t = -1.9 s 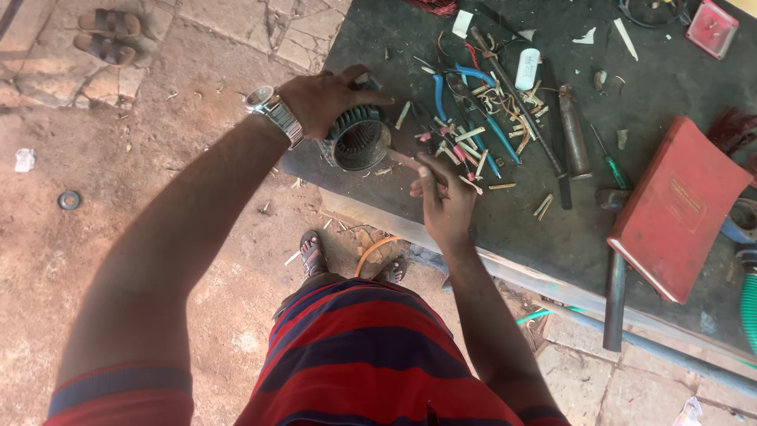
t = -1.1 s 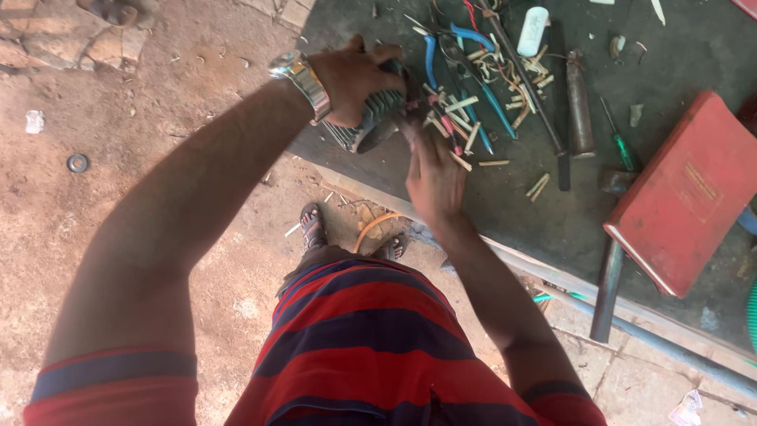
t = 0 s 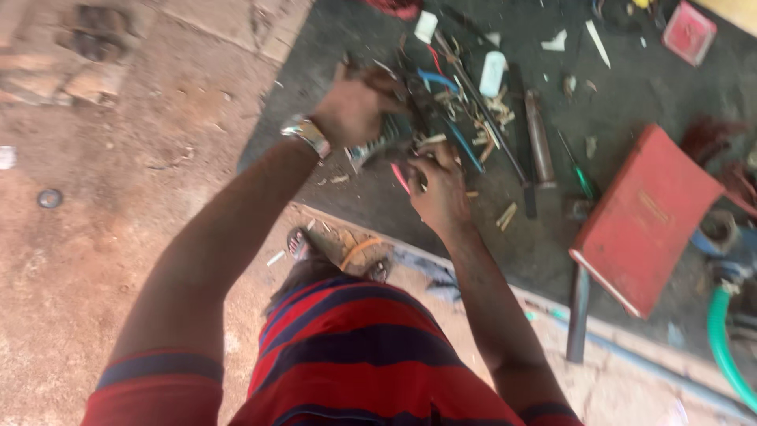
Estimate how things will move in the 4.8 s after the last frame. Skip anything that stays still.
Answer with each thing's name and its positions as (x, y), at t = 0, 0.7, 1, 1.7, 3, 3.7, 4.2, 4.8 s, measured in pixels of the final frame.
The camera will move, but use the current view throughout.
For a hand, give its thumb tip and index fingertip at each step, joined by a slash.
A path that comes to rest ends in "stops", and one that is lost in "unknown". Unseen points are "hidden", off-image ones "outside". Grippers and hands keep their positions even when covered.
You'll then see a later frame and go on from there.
finned metal motor stator housing: (375, 125) (366, 83) (364, 83) (360, 71) (367, 129) (359, 146) (351, 150) (351, 159)
flat metal scraper blade: (423, 154) (420, 108) (411, 98) (397, 102) (405, 147) (400, 171) (386, 177) (394, 180)
left hand: (373, 122)/(406, 121) (379, 34)/(365, 4) (368, 24)/(364, 29) (354, 11)/(353, 15) (395, 138)/(400, 123) (361, 153)/(380, 137) (351, 162)/(371, 148) (348, 172)/(368, 157)
right hand: (412, 170)/(409, 159) (433, 107)/(438, 100) (429, 92)/(439, 82) (411, 91)/(419, 84) (395, 153)/(416, 133) (393, 164)/(398, 163) (387, 175)/(395, 166) (391, 177)/(394, 173)

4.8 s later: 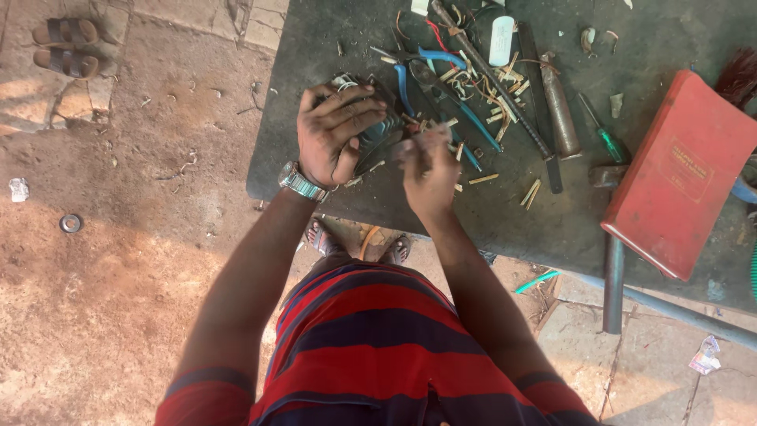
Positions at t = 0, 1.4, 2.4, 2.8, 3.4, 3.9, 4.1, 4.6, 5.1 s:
finned metal motor stator housing: (360, 124) (375, 153) (368, 137) (378, 133) (378, 112) (371, 96) (370, 95) stops
flat metal scraper blade: (410, 143) (413, 163) (415, 153) (426, 151) (444, 158) (441, 122) (425, 109) (407, 114) (416, 98)
left hand: (358, 139)/(378, 119) (372, 166)/(392, 138) (366, 155)/(387, 124) (392, 141)/(408, 115) (380, 85)/(403, 78) (368, 51)/(393, 55) (367, 47)/(392, 52) (368, 41)/(392, 49) (369, 40)/(392, 45)
right hand: (406, 140)/(410, 134) (406, 166)/(408, 156) (406, 156)/(406, 149) (422, 150)/(424, 155) (440, 169)/(458, 141) (437, 127)/(441, 127) (430, 119)/(426, 94) (414, 124)/(412, 96) (420, 118)/(402, 97)

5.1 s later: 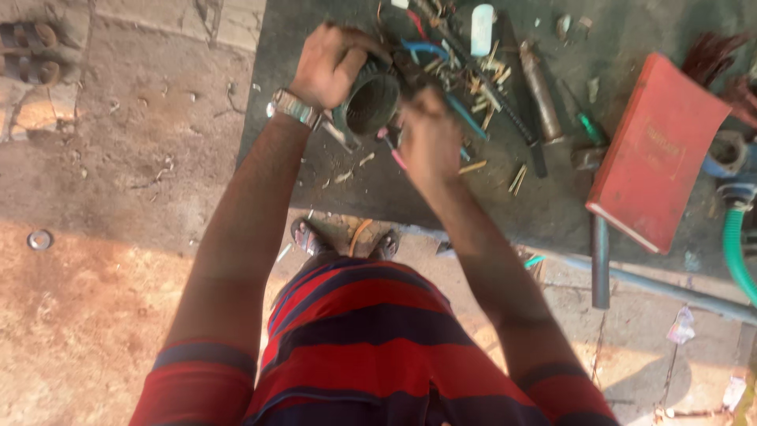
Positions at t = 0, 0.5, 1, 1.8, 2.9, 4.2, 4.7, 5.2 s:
finned metal motor stator housing: (364, 99) (368, 106) (371, 112) (365, 98) (362, 94) (360, 97) (361, 87) (356, 79)
flat metal scraper blade: (403, 104) (400, 123) hidden hidden hidden (371, 103) (369, 85) (374, 72)
left hand: (360, 54)/(380, 57) (364, 63)/(383, 66) (365, 68)/(382, 74) (358, 51)/(376, 60) (354, 43)/(377, 52) (354, 36)/(383, 47) (355, 22)/(385, 29) (351, 15)/(384, 25)
right hand: (407, 122)/(390, 103) (408, 139)/(404, 121) (376, 151)/(370, 140) (366, 140)/(361, 132) (384, 143)/(374, 129) (374, 119)/(364, 93) (371, 98)/(380, 79) (361, 82)/(365, 80)

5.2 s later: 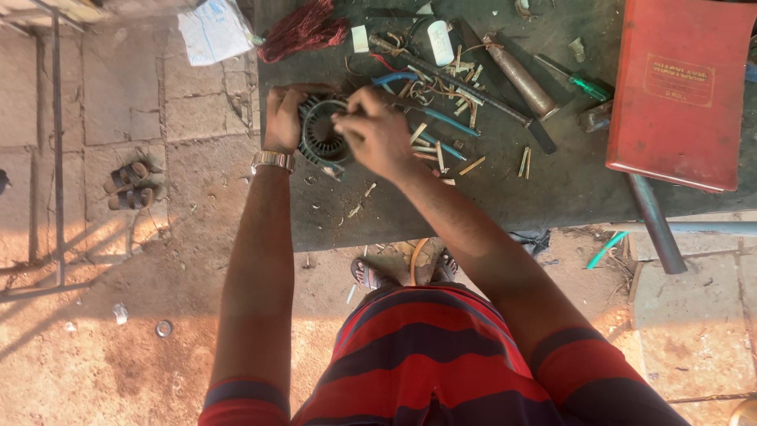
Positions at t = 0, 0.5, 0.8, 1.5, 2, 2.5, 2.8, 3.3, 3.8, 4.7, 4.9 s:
flat metal scraper blade: (341, 118) (343, 115) (344, 124) (341, 123) (339, 123) (345, 111) (347, 112) (349, 102) (341, 103) (338, 96) (342, 108)
right hand: (333, 130)/(336, 127) (334, 131)/(338, 127) (333, 134)/(339, 128) (333, 150)/(344, 144) (342, 132)/(332, 110) (341, 108)/(341, 103) (343, 108)/(346, 109) (346, 106)/(345, 109) (340, 107)/(341, 109) (337, 102)/(334, 102) (331, 111)/(333, 113)

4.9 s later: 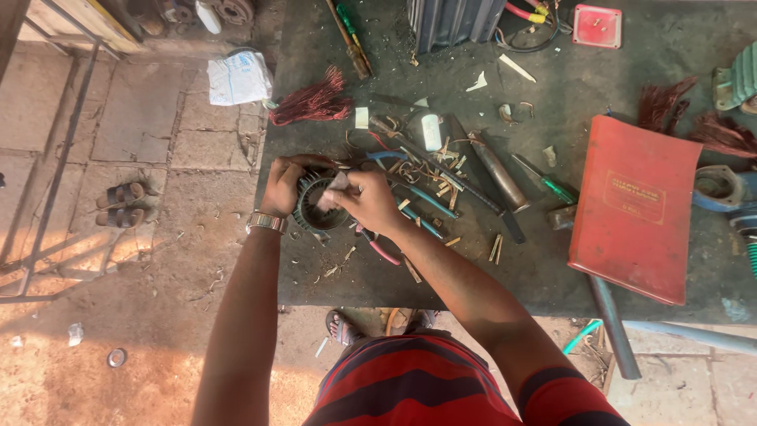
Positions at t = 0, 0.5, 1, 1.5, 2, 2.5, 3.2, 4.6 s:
flat metal scraper blade: (334, 191) (333, 177) (333, 183) (332, 191) (326, 186) (327, 176) (327, 178) (335, 163)
left hand: (303, 167)/(331, 161) (301, 167)/(328, 160) (300, 168)/(327, 160) (303, 165)/(328, 159) (305, 165)/(330, 161) (309, 147)/(326, 155) (300, 137)/(321, 149) (309, 143)/(316, 147)
right hand: (323, 192)/(324, 193) (335, 178)/(334, 177) (328, 184)/(328, 186) (323, 192)/(329, 192) (324, 182)/(328, 184) (325, 176)/(326, 180) (324, 180)/(327, 183) (334, 170)/(334, 173)

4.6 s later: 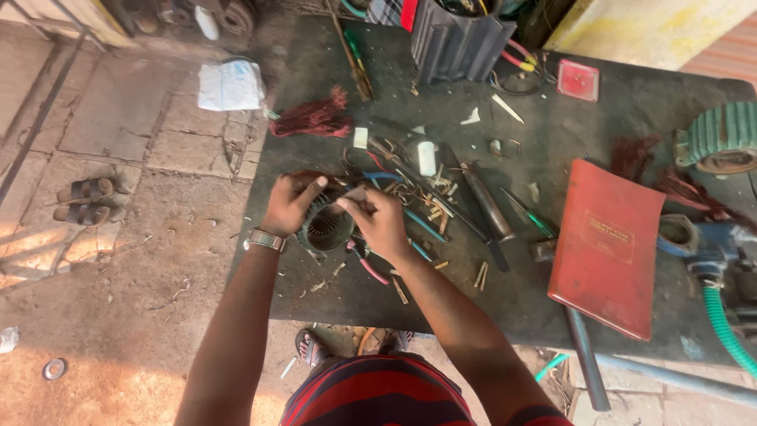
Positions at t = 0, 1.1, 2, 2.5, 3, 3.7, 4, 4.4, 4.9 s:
finned metal motor stator housing: (324, 221) (335, 228) (291, 250) (292, 264) (298, 237) (305, 246) (306, 252) (312, 262) (315, 262)
flat metal scraper blade: (347, 200) (385, 229) (436, 243) (429, 240) (432, 248) (320, 248) (321, 233) (337, 264) (352, 260)
left hand: (324, 179)/(327, 181) (350, 257)/(356, 206) (324, 253)/(288, 225) (270, 304)/(321, 251) (305, 211)/(305, 202) (295, 210)/(307, 206) (296, 215)/(309, 211) (306, 232)/(316, 222) (318, 243)/(320, 227)
right hand: (345, 206)/(344, 209) (396, 222)/(399, 226) (443, 239)/(444, 244) (435, 236)/(437, 242) (440, 244)/(443, 244) (331, 256)/(328, 256) (328, 242)/(330, 240) (337, 263)/(346, 264) (351, 263)/(357, 264)

